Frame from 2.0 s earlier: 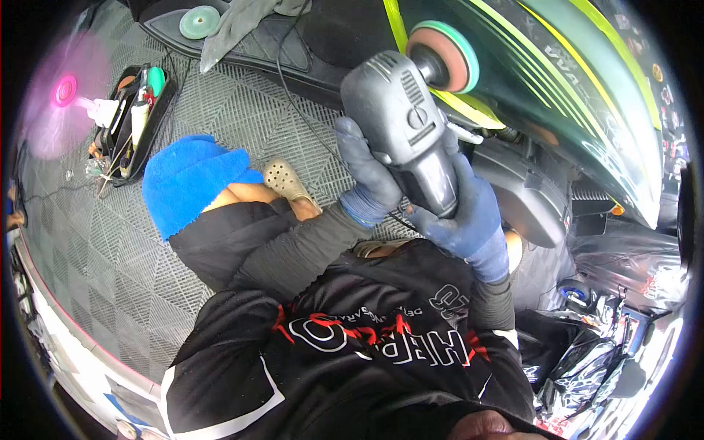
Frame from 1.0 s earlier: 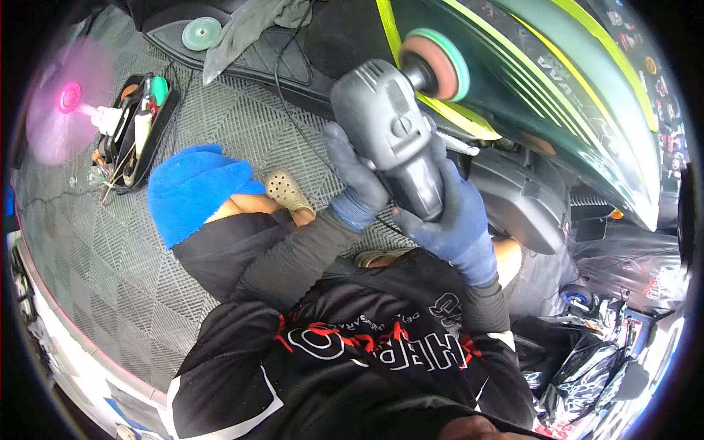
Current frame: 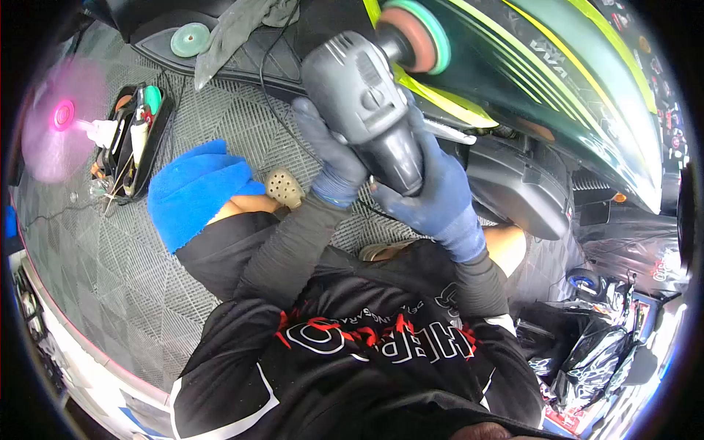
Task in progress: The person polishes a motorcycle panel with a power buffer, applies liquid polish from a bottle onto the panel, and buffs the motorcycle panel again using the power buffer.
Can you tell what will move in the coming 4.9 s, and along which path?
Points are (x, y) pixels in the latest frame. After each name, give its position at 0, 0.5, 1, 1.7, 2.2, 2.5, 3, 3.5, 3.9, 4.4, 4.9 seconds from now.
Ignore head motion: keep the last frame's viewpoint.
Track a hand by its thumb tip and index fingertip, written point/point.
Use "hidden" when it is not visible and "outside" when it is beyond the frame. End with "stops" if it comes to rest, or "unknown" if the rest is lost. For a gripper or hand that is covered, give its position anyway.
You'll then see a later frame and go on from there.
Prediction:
gray power buffer with green pad: (370, 99) (361, 91) (386, 123) (493, 137) (402, 122) (503, 149) (403, 123) (543, 168) (439, 133) (504, 151) (447, 136)
left hand: (275, 109)/(340, 66) (283, 101)/(349, 60) (316, 129)/(371, 90) (440, 193)/(473, 110) (327, 151)/(407, 90) (474, 209)/(483, 123) (331, 151)/(415, 96) (535, 245)/(514, 125) (387, 171)/(443, 109) (498, 217)/(494, 120) (403, 178)/(447, 106)
right hand: (379, 188)/(411, 109) (381, 182)/(411, 96) (409, 209)/(431, 125) (485, 242)/(499, 150) (447, 208)/(445, 118) (504, 245)/(506, 155) (455, 214)/(455, 141) unknown

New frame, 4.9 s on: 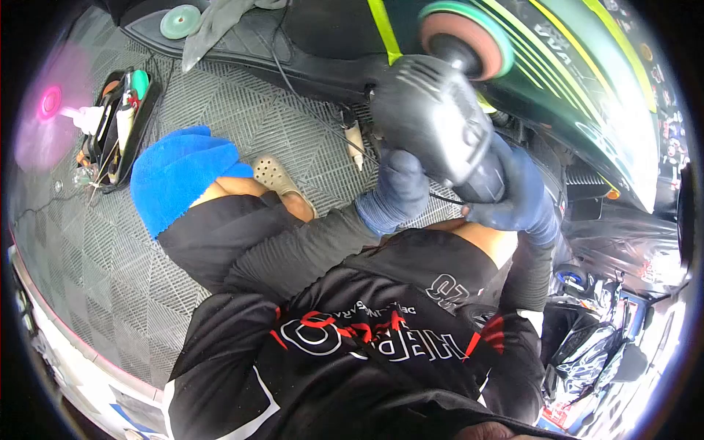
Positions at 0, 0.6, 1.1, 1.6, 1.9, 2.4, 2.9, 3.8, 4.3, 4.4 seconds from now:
gray power buffer with green pad: (444, 119) (430, 120) (486, 133) (450, 111) (379, 104) (424, 123) (419, 114) (401, 105) (408, 110) (394, 90)
left hand: (399, 158)/(444, 89) (355, 149)/(430, 91) (464, 182)/(482, 104) (399, 135)/(446, 89) (281, 78)/(366, 52) (371, 111)/(405, 75) (337, 118)/(425, 67) (332, 125)/(404, 72) (363, 138)/(398, 74) (319, 89)/(362, 54)
right hand: (469, 213)/(470, 127) (463, 212)/(463, 123) (488, 236)/(494, 153) (467, 215)/(474, 123) (401, 191)/(410, 98) (425, 224)/(430, 132) (435, 216)/(461, 129) (431, 198)/(442, 113) (432, 205)/(444, 115) (412, 196)/(430, 103)

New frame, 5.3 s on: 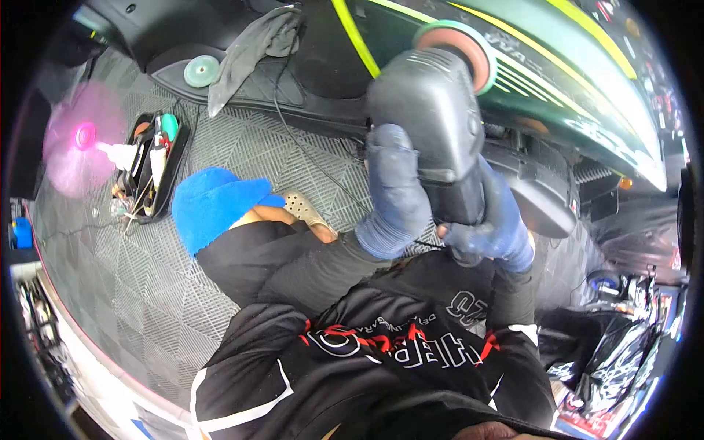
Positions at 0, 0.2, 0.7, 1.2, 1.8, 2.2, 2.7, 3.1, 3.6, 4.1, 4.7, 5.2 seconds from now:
gray power buffer with green pad: (433, 128) (409, 113) (318, 56) (372, 117) (322, 73) (397, 133) (320, 60) (385, 111) (387, 104) (337, 75) (424, 137) (317, 72)
left hand: (387, 129)/(415, 92) (356, 112)/(387, 76) (241, 57)/(318, 22) (305, 124)/(356, 90) (247, 80)/(322, 43) (312, 149)/(375, 103) (246, 66)/(329, 24) (330, 132)/(349, 83) (303, 115)/(366, 73) (262, 72)/(339, 42) (393, 160)/(412, 106) (249, 74)/(336, 39)
right hand: (439, 230)/(454, 137) (420, 218)/(431, 130) (329, 136)/(362, 60) (399, 201)/(413, 121) (344, 154)/(370, 77) (419, 218)/(434, 131) (349, 148)/(371, 64) (427, 206)/(436, 110) (419, 197)/(430, 101) (373, 169)/(390, 81) (453, 226)/(462, 137) (349, 153)/(376, 97)

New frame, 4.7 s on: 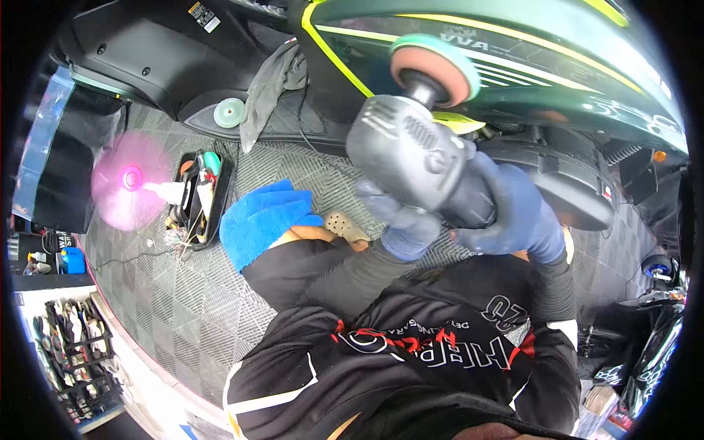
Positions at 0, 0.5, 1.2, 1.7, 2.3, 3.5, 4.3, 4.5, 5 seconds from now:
gray power buffer with green pad: (416, 152) (308, 112) (394, 159) (455, 158) (357, 136) (395, 161) (343, 138) (384, 158) (428, 177)
left hand: (386, 180)/(405, 122) (253, 125)/(319, 76) (333, 185)/(367, 112) (399, 208)/(424, 115) (296, 154)/(340, 105) (348, 197)/(387, 125) (281, 147)/(344, 105) (324, 175)/(375, 120) (396, 222)/(423, 133)
right hand: (459, 235)/(454, 144) (349, 179)/(371, 121) (452, 231)/(442, 143) (497, 242)/(483, 146) (406, 220)/(398, 129) (457, 229)/(435, 141) (380, 207)/(383, 125) (433, 223)/(419, 134) (486, 238)/(463, 153)

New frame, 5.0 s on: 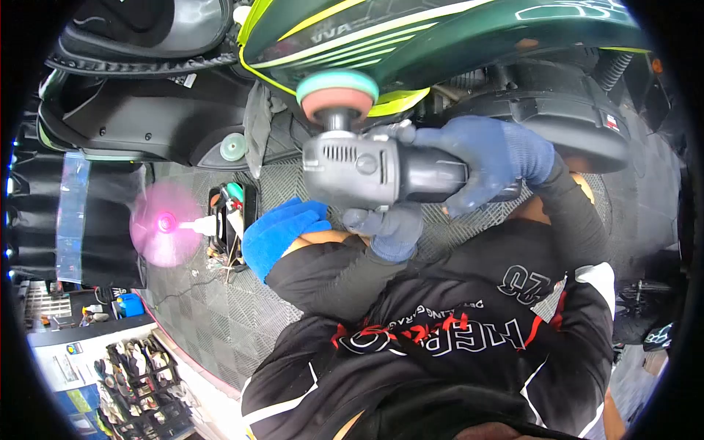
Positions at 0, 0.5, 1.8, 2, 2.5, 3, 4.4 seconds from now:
gray power buffer with green pad: (365, 165) (488, 143) (368, 109) (370, 111) (409, 93) (531, 44) hidden
left hand: (332, 216)/(360, 124) (494, 217)/(473, 110) (442, 169)/(325, 85) (433, 170)/(300, 86) (508, 188)/(353, 56) (633, 167)/outside unknown
right hand: (453, 209)/(402, 130) (525, 215)/(493, 130) (400, 218)/(380, 122) (390, 219)/(372, 121) (419, 214)/(399, 112) (478, 203)/(468, 65) (655, 162)/(619, 30)

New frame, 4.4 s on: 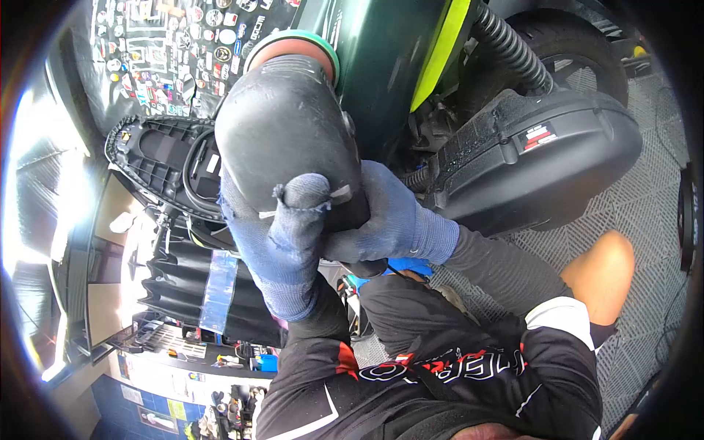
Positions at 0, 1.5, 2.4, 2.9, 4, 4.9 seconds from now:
gray power buffer with green pad: (290, 141) (287, 193) (276, 203) (275, 172) (274, 182) (270, 175)
left hand: (312, 163)/(244, 123) (300, 245)/(243, 183) (272, 262)/(227, 210) unknown
right hand: (317, 256)/(297, 180) (319, 270)/(300, 203) (317, 271)/(300, 213) (320, 261)/(302, 195) stops

